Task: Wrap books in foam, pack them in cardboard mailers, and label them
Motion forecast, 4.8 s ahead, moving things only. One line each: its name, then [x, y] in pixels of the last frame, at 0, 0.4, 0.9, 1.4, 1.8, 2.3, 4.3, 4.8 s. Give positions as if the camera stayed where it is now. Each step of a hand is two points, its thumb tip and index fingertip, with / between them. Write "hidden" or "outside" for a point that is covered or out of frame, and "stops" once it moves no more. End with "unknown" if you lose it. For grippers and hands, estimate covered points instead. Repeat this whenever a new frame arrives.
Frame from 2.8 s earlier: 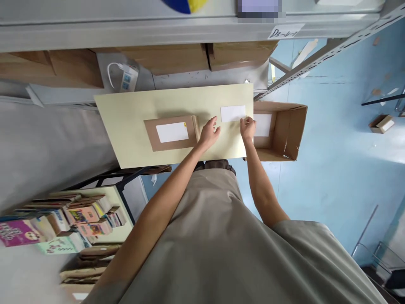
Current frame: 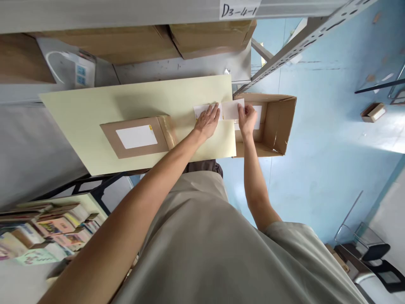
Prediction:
white shipping label: [233, 110] [232, 110] [238, 115] [235, 121] [193, 141] [129, 158] [66, 183] [69, 183]
left hand: [224, 124]/[224, 109] [225, 127]/[224, 112] [228, 130]/[225, 112] [214, 131]/[215, 124] [176, 164]/[177, 162] [106, 191]/[117, 184] unknown
right hand: [238, 101]/[239, 111] [239, 104]/[238, 113] [249, 113]/[247, 120] [247, 118]/[246, 129] [202, 132]/[212, 141] [131, 151]/[159, 155] [51, 197]/[77, 197] [56, 195]/[76, 199]

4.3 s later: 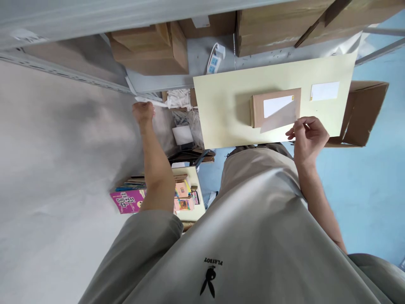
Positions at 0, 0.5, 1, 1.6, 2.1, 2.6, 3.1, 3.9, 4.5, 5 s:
white shipping label: [280, 117] [288, 115] [282, 109] [290, 104] [293, 108] [295, 111] [283, 113] [274, 104] [271, 104] [268, 105]
right hand: [296, 118]/[294, 127] [301, 116]/[299, 126] [294, 112]/[293, 117] [285, 123]/[282, 122] [312, 106]/[307, 113] [307, 109]/[306, 116] [297, 110]/[299, 117] [285, 101]/[285, 106] [284, 103]/[283, 106] [283, 104]/[282, 106]

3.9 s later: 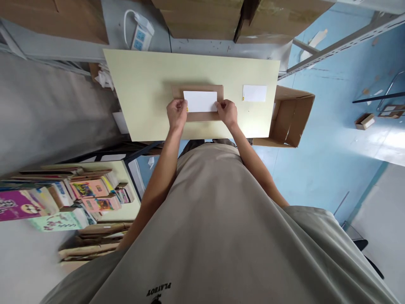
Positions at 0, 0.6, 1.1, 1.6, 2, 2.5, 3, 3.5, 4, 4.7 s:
brown cardboard mailer: [199, 102] [199, 102] [199, 102] [199, 102] [199, 102] [199, 102] [199, 102] [201, 103] [211, 107] [246, 127]
white shipping label: [201, 101] [199, 101] [200, 102] [201, 102] [201, 102] [202, 102] [203, 102] [203, 101] [212, 103] [276, 120]
right hand: [213, 100]/[216, 106] [215, 102]/[215, 105] [215, 103]/[215, 105] [211, 103]/[214, 103] [197, 104]/[201, 106] [192, 101]/[196, 102] [190, 107]/[198, 97] [192, 110]/[203, 102] [218, 125]/[227, 118] [289, 139]/[278, 135]

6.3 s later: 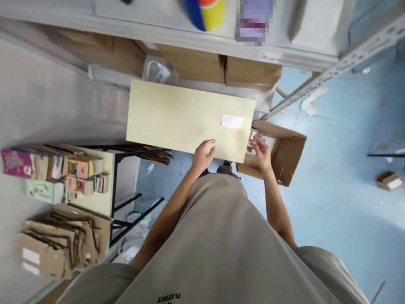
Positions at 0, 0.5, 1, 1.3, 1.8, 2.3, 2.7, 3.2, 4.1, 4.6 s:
small pink book: [80, 185] [80, 185] [80, 185] [80, 185] [78, 187] [81, 186] [73, 190] [33, 192] [121, 132] [113, 121]
left hand: [213, 146]/[216, 141] [141, 154]/[142, 146] [81, 191]/[78, 184] [63, 206]/[60, 202] [84, 194]/[84, 193] [77, 194]/[84, 192] [76, 196]/[82, 194] [19, 205]/[46, 196] [96, 140]/[121, 142] [102, 140]/[109, 130]
right hand: [252, 141]/[250, 137] [150, 153]/[158, 147] [75, 183]/[86, 177] [62, 189]/[74, 185] [83, 189]/[85, 186] [93, 193]/[94, 188] [70, 203]/[80, 194] [16, 204]/[45, 189] [117, 137]/[138, 127] [93, 129]/[120, 132]

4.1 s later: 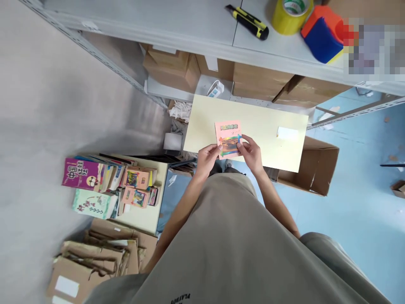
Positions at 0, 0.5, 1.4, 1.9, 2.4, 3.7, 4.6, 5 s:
small pink book: [229, 139] [237, 129] [231, 129] [239, 138] [245, 135] [236, 141] [231, 143] [231, 148]
left hand: [224, 145]/[223, 148] [233, 145]/[230, 136] [237, 145]/[235, 141] [233, 142]/[231, 146] [246, 151]/[243, 146] [228, 145]/[226, 142] [225, 147]/[221, 140] [222, 149]/[223, 152]
right hand: [237, 143]/[236, 135] [236, 134]/[234, 138] [235, 138]/[229, 133] [247, 138]/[238, 137] [244, 142]/[238, 143] [244, 143]/[238, 144] [239, 145]/[233, 142] [236, 149]/[235, 149]

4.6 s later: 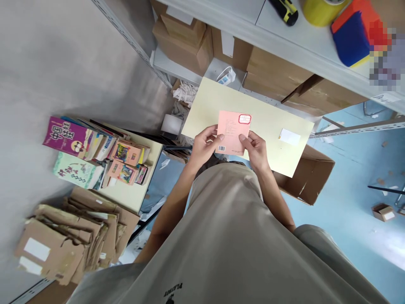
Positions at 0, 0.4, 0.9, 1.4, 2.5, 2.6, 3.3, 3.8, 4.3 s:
small pink book: [233, 133] [232, 137] [232, 134] [235, 133] [222, 122] [218, 122] [209, 96] [209, 96] hidden
left hand: [225, 135]/[223, 128] [222, 136]/[222, 140] [220, 136]/[219, 133] [222, 131]/[221, 136] [220, 134]/[213, 123] [216, 133]/[210, 125] [191, 112]/[194, 109] [181, 128]/[183, 126] [190, 134]/[190, 133]
right hand: [241, 135]/[234, 132] [237, 138]/[235, 139] [247, 135]/[243, 131] [249, 133]/[243, 142] [229, 130]/[226, 134] [224, 130]/[223, 134] [215, 107]/[219, 106] [181, 105]/[181, 107] [193, 123]/[193, 122]

